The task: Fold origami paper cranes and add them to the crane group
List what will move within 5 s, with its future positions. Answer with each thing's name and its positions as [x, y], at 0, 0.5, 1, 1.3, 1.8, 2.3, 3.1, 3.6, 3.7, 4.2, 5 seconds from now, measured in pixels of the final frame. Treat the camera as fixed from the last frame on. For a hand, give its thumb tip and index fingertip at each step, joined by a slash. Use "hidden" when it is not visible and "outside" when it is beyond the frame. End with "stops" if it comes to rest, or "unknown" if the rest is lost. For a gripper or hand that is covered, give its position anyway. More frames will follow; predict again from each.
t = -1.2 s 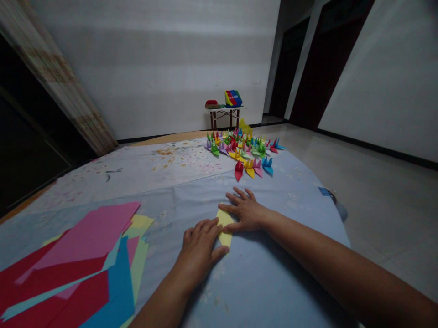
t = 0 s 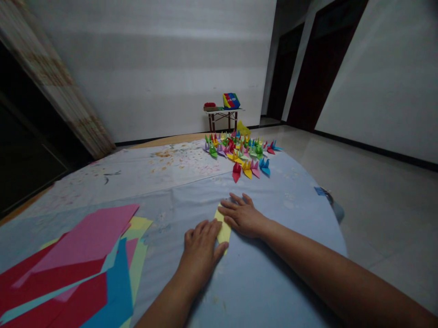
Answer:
folded yellow origami paper: [222, 229] [222, 225] [222, 227] [223, 227] [222, 228] [221, 216] [221, 220] [218, 218] [217, 218] [216, 216] [215, 221]
left hand: [223, 243]/[222, 225] [227, 252]/[234, 233] [246, 285]/[232, 252] [237, 265]/[224, 234] [241, 272]/[231, 246] [219, 231]/[221, 223] [221, 216]/[224, 218] [218, 215]/[221, 214] [220, 217]/[221, 213] [218, 225]/[221, 209] [212, 223]/[215, 209]
right hand: [226, 220]/[217, 210] [226, 220]/[218, 210] [226, 219]/[218, 210] [226, 220]/[218, 210] [226, 220]/[218, 210] [231, 203]/[224, 196] [225, 212]/[221, 199] [220, 228]/[221, 221] [222, 228]/[222, 222] [230, 217]/[223, 212] [228, 226]/[222, 225]

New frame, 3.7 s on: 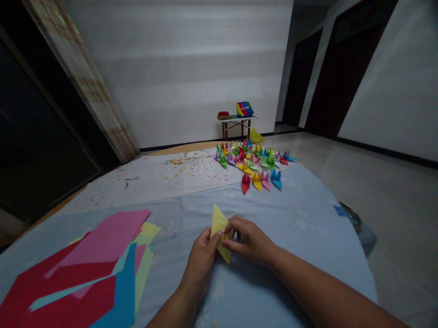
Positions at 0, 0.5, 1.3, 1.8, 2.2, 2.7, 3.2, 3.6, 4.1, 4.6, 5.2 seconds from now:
left hand: [224, 232]/[226, 227] [221, 240]/[226, 223] [216, 238]/[220, 223] [214, 233]/[222, 225] [217, 242]/[224, 223] [222, 239]/[222, 224] [220, 241]/[222, 221] [218, 238]/[219, 221] [221, 237]/[220, 220] [222, 233]/[222, 221] [220, 227]/[220, 221]
right hand: [226, 244]/[226, 237] [235, 232]/[228, 226] [232, 242]/[226, 240] [233, 240]/[232, 239] [234, 241]/[234, 238] [235, 250]/[227, 230] [236, 236]/[226, 226] [237, 232]/[224, 223] [236, 232]/[225, 227] [233, 225]/[233, 234] [232, 232]/[227, 229]

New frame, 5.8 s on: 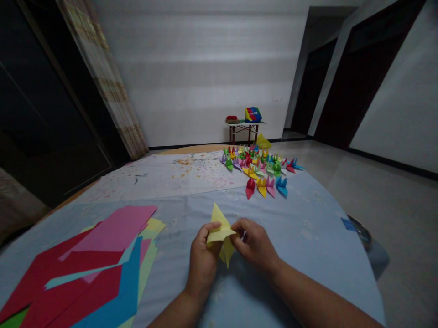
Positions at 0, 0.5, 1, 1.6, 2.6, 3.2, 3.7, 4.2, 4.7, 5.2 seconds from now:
folded yellow origami paper: [222, 234] [222, 234] [220, 235] [221, 238] [226, 244] [224, 236] [226, 233] [227, 242] [229, 244] [223, 241]
left hand: [230, 237]/[220, 226] [225, 233]/[220, 226] [223, 227]/[221, 227] [231, 234]/[225, 227] [236, 240]/[234, 231] [230, 237]/[227, 228] [223, 240]/[229, 224] [235, 241]/[232, 233] [237, 245]/[234, 236] [233, 238]/[228, 229]
right hand: [236, 237]/[232, 236] [234, 235]/[232, 233] [236, 229]/[226, 226] [231, 235]/[226, 230] [228, 245]/[237, 245] [235, 232]/[233, 228] [240, 225]/[231, 224] [235, 230]/[233, 226] [236, 224]/[236, 229] [233, 228]/[234, 224]

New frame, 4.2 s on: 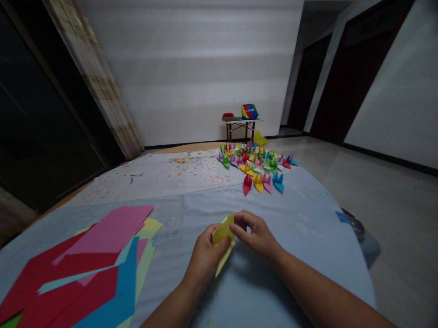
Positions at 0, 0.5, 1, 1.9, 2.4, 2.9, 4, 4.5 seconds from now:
left hand: [232, 238]/[229, 230] [234, 242]/[232, 233] [230, 235]/[225, 226] [227, 229]/[230, 220] [223, 234]/[222, 229] [217, 239]/[219, 238] [217, 242]/[223, 233] [217, 242]/[222, 232]
right hand: [232, 227]/[229, 223] [233, 221]/[233, 226] [230, 225]/[231, 221] [232, 225]/[232, 216] [231, 234]/[227, 221] [232, 236]/[226, 223] [228, 238]/[219, 224] [229, 238]/[220, 219]

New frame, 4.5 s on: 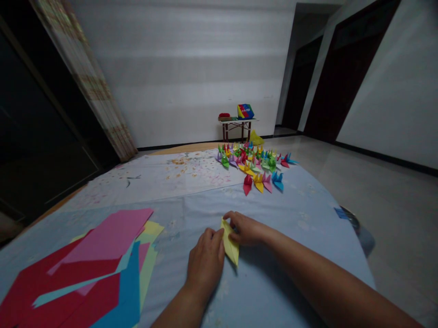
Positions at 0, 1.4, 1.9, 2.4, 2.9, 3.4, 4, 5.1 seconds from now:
left hand: [221, 242]/[225, 232] [226, 248]/[228, 233] [227, 250]/[228, 232] [230, 250]/[228, 232] [228, 255]/[229, 231] [229, 256]/[229, 233] [229, 256]/[229, 234] [226, 254]/[224, 232]
right hand: [232, 238]/[223, 219] [238, 243]/[231, 231] [238, 252]/[231, 231] stops

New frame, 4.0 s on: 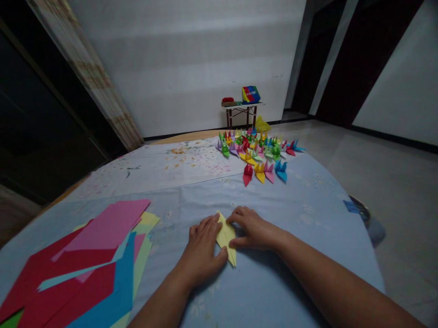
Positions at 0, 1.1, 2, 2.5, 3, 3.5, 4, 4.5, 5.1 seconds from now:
left hand: [223, 249]/[224, 227] [219, 248]/[219, 225] [220, 252]/[224, 226] [220, 251]/[222, 226] [220, 249]/[222, 226] [221, 249]/[225, 230] [223, 252]/[228, 236] [232, 263]/[228, 236] [220, 258]/[218, 233]
right hand: [232, 248]/[227, 225] [232, 248]/[226, 224] [232, 235]/[235, 229] [233, 230]/[232, 228] [234, 227]/[233, 229] [231, 233]/[226, 223] [226, 233]/[222, 227] [227, 224]/[221, 217] [225, 226]/[219, 218]

